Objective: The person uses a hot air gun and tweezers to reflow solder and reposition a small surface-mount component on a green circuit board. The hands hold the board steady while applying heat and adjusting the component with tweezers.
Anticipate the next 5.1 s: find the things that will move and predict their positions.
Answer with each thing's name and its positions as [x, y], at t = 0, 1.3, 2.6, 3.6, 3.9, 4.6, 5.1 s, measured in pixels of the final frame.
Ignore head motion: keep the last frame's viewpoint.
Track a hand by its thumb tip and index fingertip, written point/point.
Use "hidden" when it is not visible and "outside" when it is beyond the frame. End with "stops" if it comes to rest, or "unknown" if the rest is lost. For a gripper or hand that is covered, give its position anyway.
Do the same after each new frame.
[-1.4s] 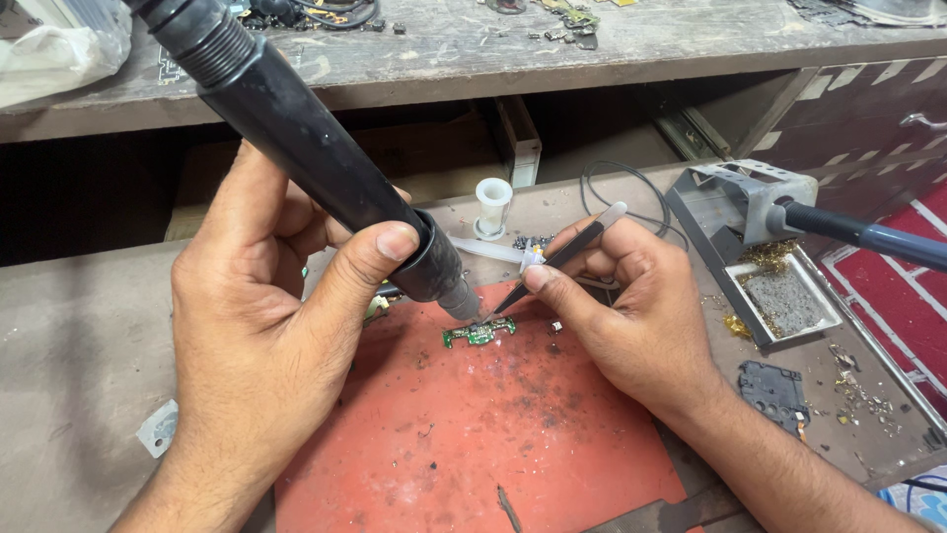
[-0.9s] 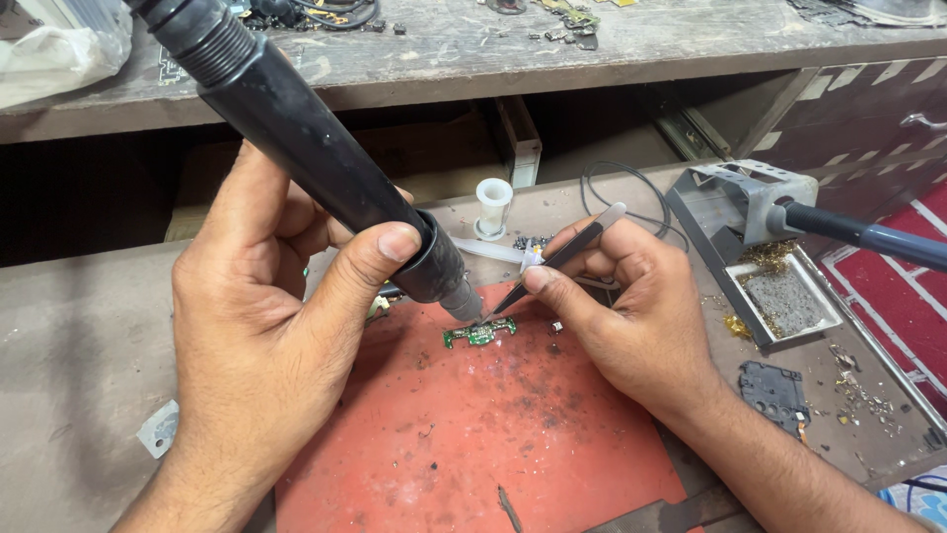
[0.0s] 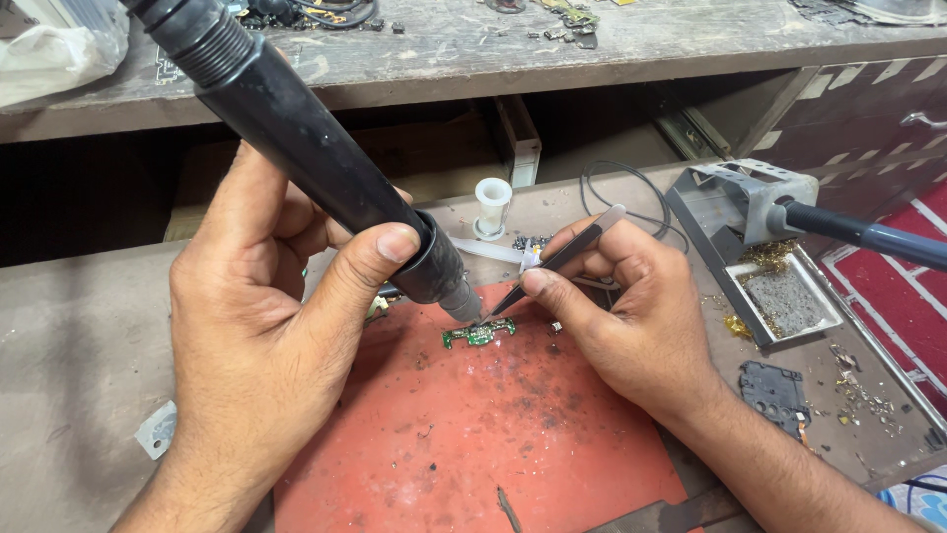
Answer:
black hot air gun: [317, 155] [318, 153] [301, 149] [308, 152] [289, 141] [290, 145] [302, 151]
left hand: [406, 229]/[351, 119] [409, 231]/[357, 136] [395, 217]/[349, 137] [402, 217]/[357, 137] [379, 215]/[326, 124] [381, 216]/[259, 65] [393, 212]/[333, 98]

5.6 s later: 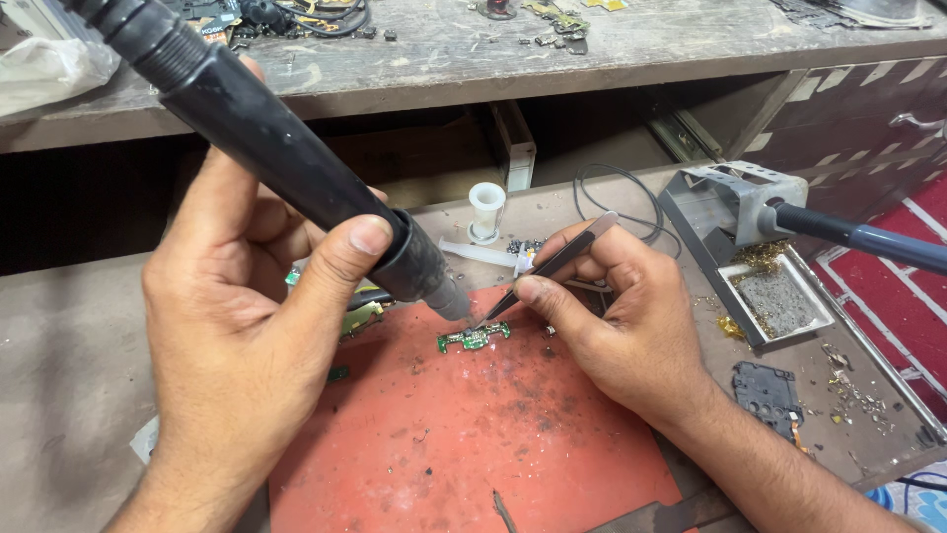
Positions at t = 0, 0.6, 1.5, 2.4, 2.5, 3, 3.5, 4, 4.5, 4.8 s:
black hot air gun: [287, 154] [296, 157] [297, 157] [293, 164] [296, 165] [298, 167] [303, 166] [298, 166] [294, 167] [280, 161]
left hand: [375, 226]/[284, 92] [382, 226]/[298, 86] [381, 227]/[321, 112] [381, 228]/[333, 146] [380, 231]/[335, 153] [384, 235]/[333, 141] [389, 228]/[335, 127] [387, 228]/[336, 142] [382, 228]/[308, 108] [370, 226]/[288, 95]
right hand: [531, 286]/[544, 267] [530, 285]/[543, 265] [528, 285]/[541, 262] [528, 287]/[538, 267] [530, 288]/[540, 268] [530, 290]/[543, 270] [531, 287]/[544, 267] [532, 289]/[543, 268] [529, 289]/[542, 264] [544, 272]/[559, 245]

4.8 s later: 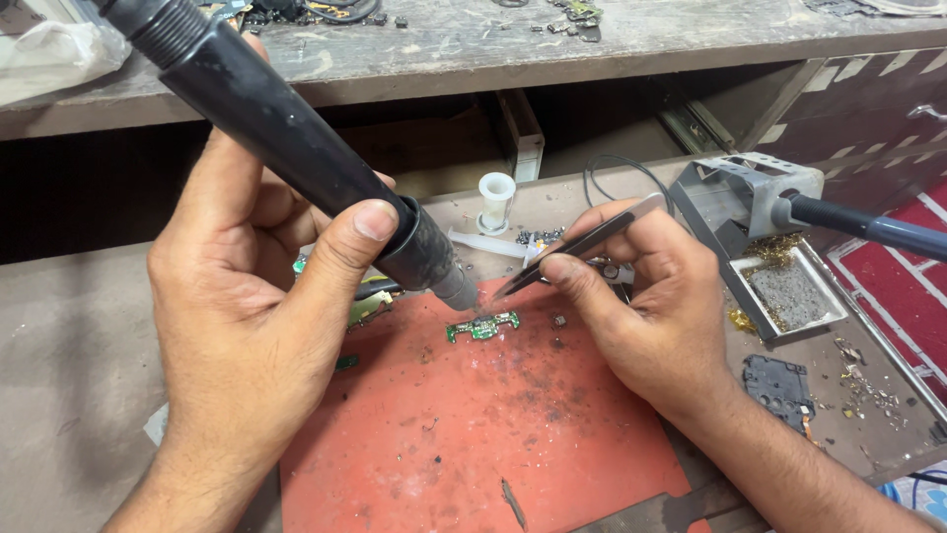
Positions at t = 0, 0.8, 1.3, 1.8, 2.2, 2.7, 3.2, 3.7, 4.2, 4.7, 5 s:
black hot air gun: [291, 139] [307, 145] [305, 146] [315, 142] [305, 139] [314, 140] [317, 142] [313, 141] [325, 144] [304, 137] [320, 143]
black metal tweezers: [580, 244] [585, 240] [594, 235] [617, 216] [649, 202] [641, 206] [641, 206] [636, 209] stops
left hand: [382, 207]/[299, 71] [406, 211]/[290, 50] [397, 210]/[317, 78] [405, 217]/[284, 61] [396, 214]/[282, 56] [404, 218]/[292, 52] [402, 220]/[285, 61] [400, 208]/[293, 46] [409, 217]/[295, 56] [399, 206]/[279, 45] [417, 207]/[288, 31]
right hand: [556, 260]/[571, 233] [559, 261]/[579, 236] [565, 253]/[583, 222] [591, 238]/[618, 205] [622, 218]/[640, 189] [611, 221]/[624, 194] [611, 224]/[623, 195] [605, 224]/[618, 198] stops

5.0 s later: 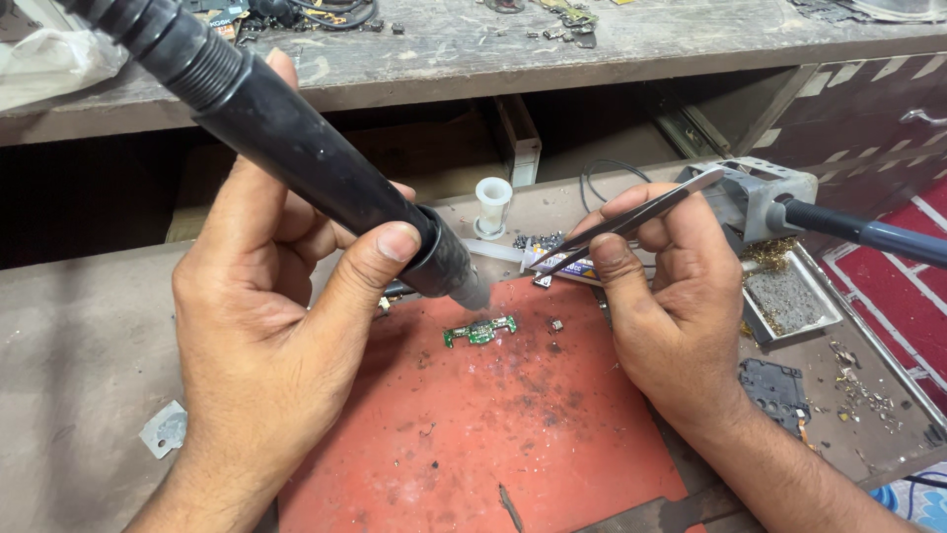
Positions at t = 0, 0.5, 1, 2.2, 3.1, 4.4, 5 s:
black metal tweezers: [623, 221] [625, 219] [625, 220] [611, 238] [604, 240] [596, 251] [568, 257]
small silver surface-mount connector: [543, 281] [543, 281] [543, 281] [541, 280] [533, 292] [536, 306] [505, 329]
left hand: [413, 219]/[285, 47] [411, 224]/[294, 58] [394, 230]/[285, 75] [396, 228]/[275, 77] [396, 234]/[288, 79] [398, 235]/[284, 78] [411, 235]/[306, 78]
right hand: [596, 236]/[611, 208] [598, 234]/[612, 208] [598, 236]/[612, 207] [591, 254]/[595, 239] [587, 256]/[589, 242] [582, 273]/[580, 254] [551, 281]/[550, 254]

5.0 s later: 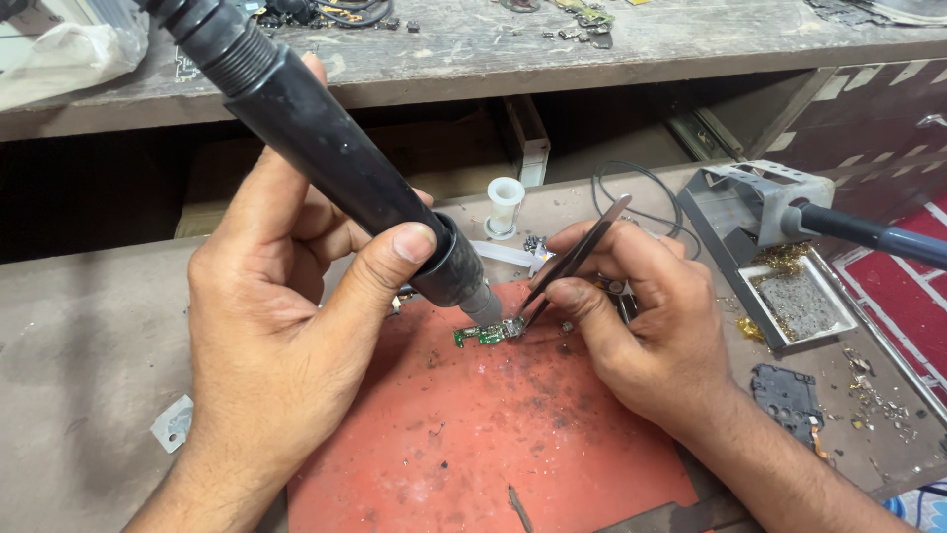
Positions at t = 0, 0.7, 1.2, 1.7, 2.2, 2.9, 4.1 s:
black hot air gun: [337, 157] [341, 160] [347, 163] [349, 164] [368, 172] stops
black metal tweezers: [577, 256] [573, 259] [569, 262] [571, 262] [600, 235] stops
small silver surface-mount connector: [513, 327] [514, 329] [513, 329] [512, 329] [529, 300] [535, 299] [536, 307]
left hand: [423, 230]/[321, 72] [426, 240]/[319, 78] [431, 242]/[331, 74] [435, 241]/[336, 70] [453, 246]/[343, 72] [441, 252]/[337, 101] [435, 244]/[336, 89]
right hand: [559, 280]/[559, 253] [559, 286]/[553, 252] [554, 291]/[552, 257] [553, 290]/[554, 259] [582, 259]/[590, 210] [585, 258]/[594, 212] [586, 258]/[593, 230]

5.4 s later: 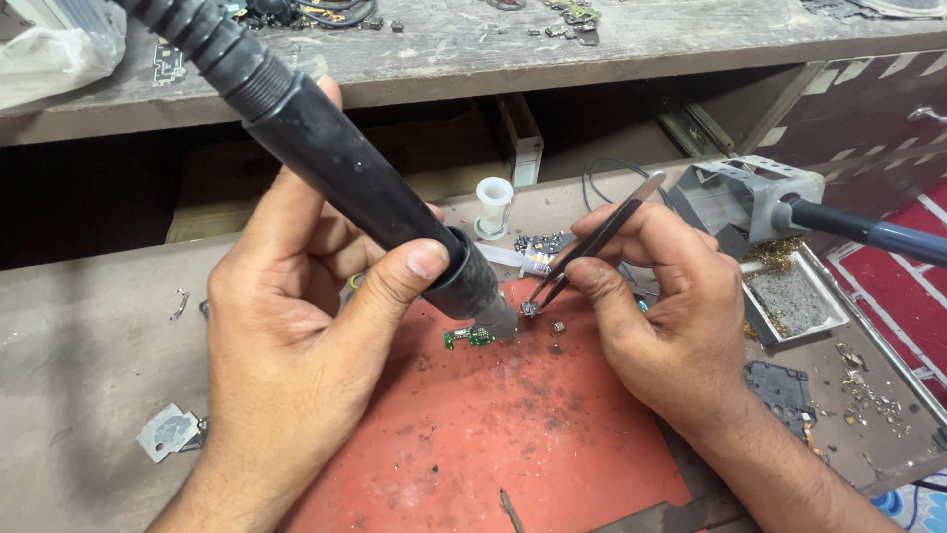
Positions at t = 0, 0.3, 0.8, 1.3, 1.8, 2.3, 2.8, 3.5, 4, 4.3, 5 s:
black hot air gun: [352, 178] [351, 177] [350, 176] [352, 179] [351, 178] [321, 164] [330, 170] [330, 168] [326, 169] stops
black metal tweezers: [596, 240] [596, 239] [597, 239] [596, 239] [597, 240] [595, 242] [574, 260] [562, 264] stops
small silver surface-mount connector: [530, 308] [530, 308] [529, 309] [528, 309] [529, 308] [528, 311] [510, 331] [502, 332] stops
left hand: [431, 254]/[328, 95] [433, 252]/[322, 89] [435, 252]/[323, 84] [440, 247]/[325, 77] [430, 250]/[325, 90] [416, 241]/[308, 71] [412, 245]/[314, 86] [421, 239]/[325, 76] [403, 250]/[311, 99] [408, 250]/[311, 99] [407, 244]/[307, 90]
right hand: [580, 258]/[586, 230] [580, 260]/[587, 230] [581, 258]/[587, 230] [580, 260]/[587, 230] [577, 260]/[587, 230] [578, 263]/[585, 233] [555, 284]/[562, 261] [546, 292]/[552, 270] stops

